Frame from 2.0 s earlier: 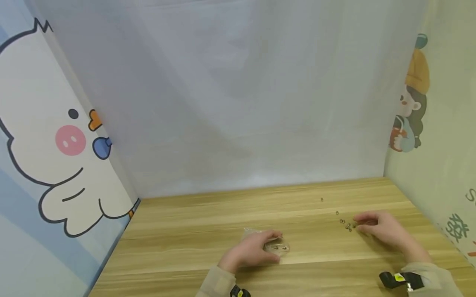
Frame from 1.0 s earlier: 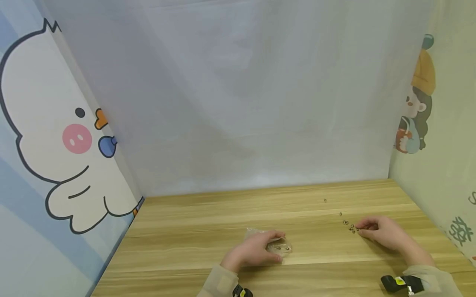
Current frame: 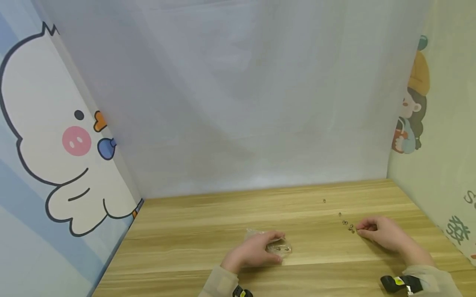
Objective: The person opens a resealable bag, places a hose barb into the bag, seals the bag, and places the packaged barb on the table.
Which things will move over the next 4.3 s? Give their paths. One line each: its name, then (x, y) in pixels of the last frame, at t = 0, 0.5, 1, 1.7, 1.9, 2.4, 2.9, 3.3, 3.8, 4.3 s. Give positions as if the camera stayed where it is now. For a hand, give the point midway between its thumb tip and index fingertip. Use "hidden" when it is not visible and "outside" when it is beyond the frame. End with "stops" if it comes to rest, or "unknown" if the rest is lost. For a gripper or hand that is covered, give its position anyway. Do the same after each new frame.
small metal ring: (357, 229) (357, 229) (356, 228) (321, 233) (309, 237) (292, 243) (281, 243) (281, 245) hidden hidden
right hand: (347, 225) (348, 226) (346, 224) (313, 229) (302, 234) (287, 239) (277, 240) (278, 239) (278, 240) (286, 238)

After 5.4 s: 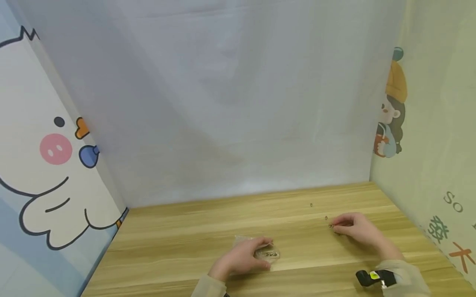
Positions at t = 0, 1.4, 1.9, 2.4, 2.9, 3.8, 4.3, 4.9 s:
small metal ring: (339, 234) (339, 234) (340, 236) (339, 237) (340, 237) (329, 233) (307, 235) (277, 247)
right hand: (324, 222) (330, 231) (331, 231) (331, 232) (331, 232) (322, 230) (300, 232) (273, 242)

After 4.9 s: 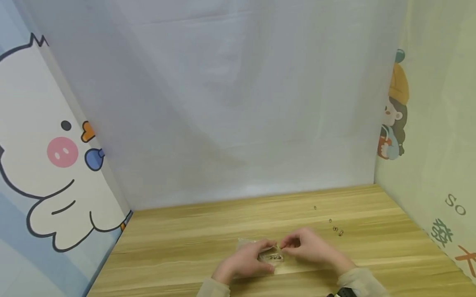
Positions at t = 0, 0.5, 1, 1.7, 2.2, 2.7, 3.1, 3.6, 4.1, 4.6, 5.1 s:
right hand: (276, 245) (269, 249) (272, 248) (293, 239) (316, 228) (331, 224) (333, 227) (332, 228) (334, 229) stops

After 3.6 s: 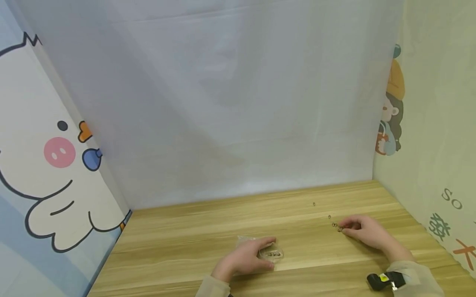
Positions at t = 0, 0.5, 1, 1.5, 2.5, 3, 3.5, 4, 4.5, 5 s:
small metal ring: (341, 229) (342, 229) (341, 229) (342, 230) (339, 226) (319, 230) (292, 243) (277, 250) stops
right hand: (331, 224) (333, 225) (333, 226) (334, 226) (330, 222) (311, 229) (287, 239) (272, 246) stops

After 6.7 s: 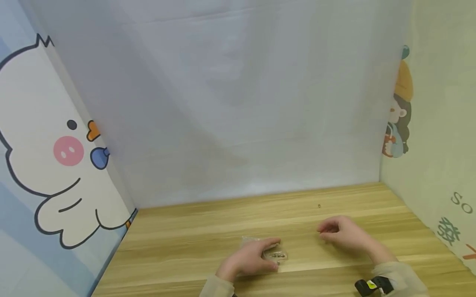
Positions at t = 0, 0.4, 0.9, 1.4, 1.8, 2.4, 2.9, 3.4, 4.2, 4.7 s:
small metal ring: (344, 233) (344, 233) (344, 233) (344, 233) (342, 233) (342, 233) (343, 233) (344, 233) (341, 234) (316, 235)
right hand: (311, 230) (322, 227) (333, 225) (334, 227) (333, 227) (334, 228) (334, 229) (335, 230) (333, 231) (309, 232)

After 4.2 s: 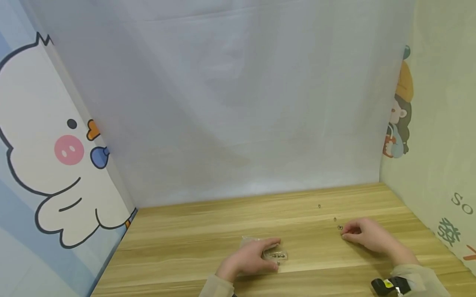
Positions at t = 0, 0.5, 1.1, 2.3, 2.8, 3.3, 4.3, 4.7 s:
small metal ring: (341, 234) (316, 235) (288, 243) (279, 250) hidden hidden hidden hidden
right hand: (333, 231) (309, 232) (281, 239) (275, 247) (279, 244) (285, 243) (313, 225) (329, 219)

